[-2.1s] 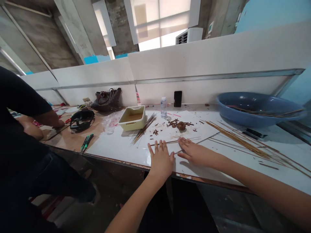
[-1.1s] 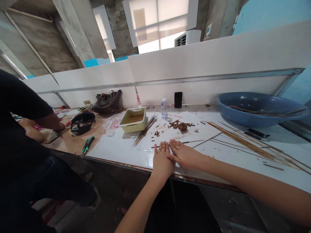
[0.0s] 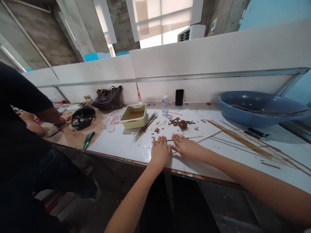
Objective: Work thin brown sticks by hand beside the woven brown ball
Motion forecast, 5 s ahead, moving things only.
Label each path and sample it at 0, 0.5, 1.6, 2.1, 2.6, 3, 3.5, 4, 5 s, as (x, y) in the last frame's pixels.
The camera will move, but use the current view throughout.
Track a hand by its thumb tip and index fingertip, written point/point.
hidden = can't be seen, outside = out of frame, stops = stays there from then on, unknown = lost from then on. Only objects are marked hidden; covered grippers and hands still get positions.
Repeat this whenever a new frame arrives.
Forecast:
right hand: (171, 149)/(170, 138) (173, 146)/(171, 136) (175, 151)/(175, 137) (177, 152)/(177, 139) (180, 154)/(179, 140) (180, 152)/(179, 139) (179, 153)/(180, 139) (180, 154)/(181, 140) (180, 156)/(181, 139)

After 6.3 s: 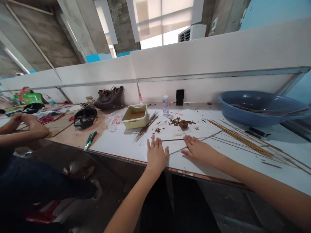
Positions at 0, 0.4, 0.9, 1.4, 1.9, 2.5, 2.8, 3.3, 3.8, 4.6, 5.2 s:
left hand: (166, 146)/(159, 138) (176, 147)/(172, 137) (174, 143)/(168, 136) (174, 144)/(168, 136) (173, 145)/(167, 137) (173, 149)/(168, 140) (173, 149)/(167, 140) (172, 144)/(166, 137) (173, 146)/(167, 138) (172, 146)/(167, 138) (181, 139)/(179, 131)
right hand: (181, 150)/(182, 137) (176, 154)/(175, 141) (174, 149)/(174, 137) (175, 150)/(176, 137) (177, 150)/(177, 137) (179, 157)/(179, 140) (180, 157)/(179, 139) (185, 142)/(186, 125) (185, 149)/(181, 130) (186, 144)/(180, 128) (186, 147)/(184, 128)

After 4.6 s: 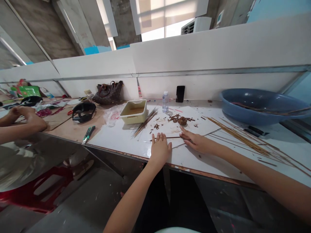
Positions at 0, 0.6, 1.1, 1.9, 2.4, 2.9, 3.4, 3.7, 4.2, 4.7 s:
left hand: (170, 143)/(165, 135) (179, 136)/(178, 128) (180, 137)/(177, 125) (181, 138)/(175, 123) (174, 136)/(176, 131) (176, 142)/(174, 135) (177, 146)/(174, 138) (178, 145)/(174, 136) (179, 148)/(174, 139) (179, 149)/(174, 140)
right hand: (184, 141)/(179, 125) (184, 144)/(183, 125) (184, 144)/(182, 125) (189, 133)/(187, 121) (187, 136)/(180, 132) (182, 146)/(178, 134) (183, 148)/(178, 137) (183, 148)/(179, 138) (164, 130)/(165, 131) (158, 128)/(159, 129)

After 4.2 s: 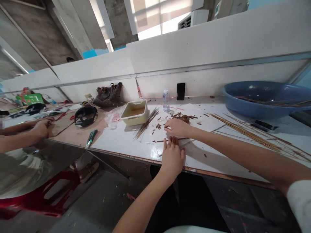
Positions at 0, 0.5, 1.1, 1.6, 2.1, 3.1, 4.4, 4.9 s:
right hand: (166, 129)/(167, 131) (160, 128)/(161, 129) (186, 132)/(185, 134) (185, 135)/(185, 138) (185, 136)/(185, 140) (183, 134)/(184, 139) (183, 151)/(181, 136) (182, 148)/(181, 135)

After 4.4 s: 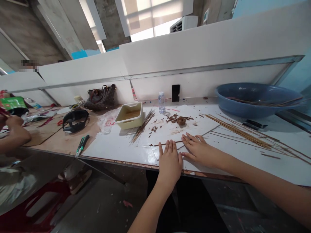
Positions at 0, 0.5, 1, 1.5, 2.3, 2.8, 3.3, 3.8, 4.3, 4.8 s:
left hand: (180, 151)/(176, 141) (178, 150)/(175, 139) (176, 145)/(173, 136) (177, 147)/(174, 138) (178, 149)/(174, 139) (180, 152)/(174, 142) stops
right hand: (182, 153)/(178, 139) (180, 150)/(178, 137) (177, 146)/(175, 133) (178, 148)/(176, 136) (180, 150)/(178, 138) (182, 152)/(180, 140) (186, 148)/(180, 137) stops

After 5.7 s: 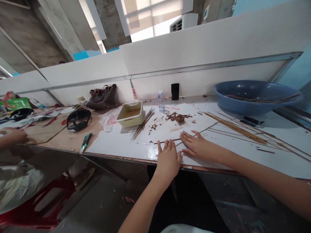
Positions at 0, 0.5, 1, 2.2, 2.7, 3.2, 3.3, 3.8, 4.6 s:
right hand: (183, 149)/(178, 137) (184, 146)/(179, 134) (185, 141)/(181, 136) (180, 136)/(183, 140) (171, 128)/(167, 129) (155, 126)/(155, 126) (156, 125)/(156, 126) (164, 123)/(164, 126) (176, 128)/(175, 130)

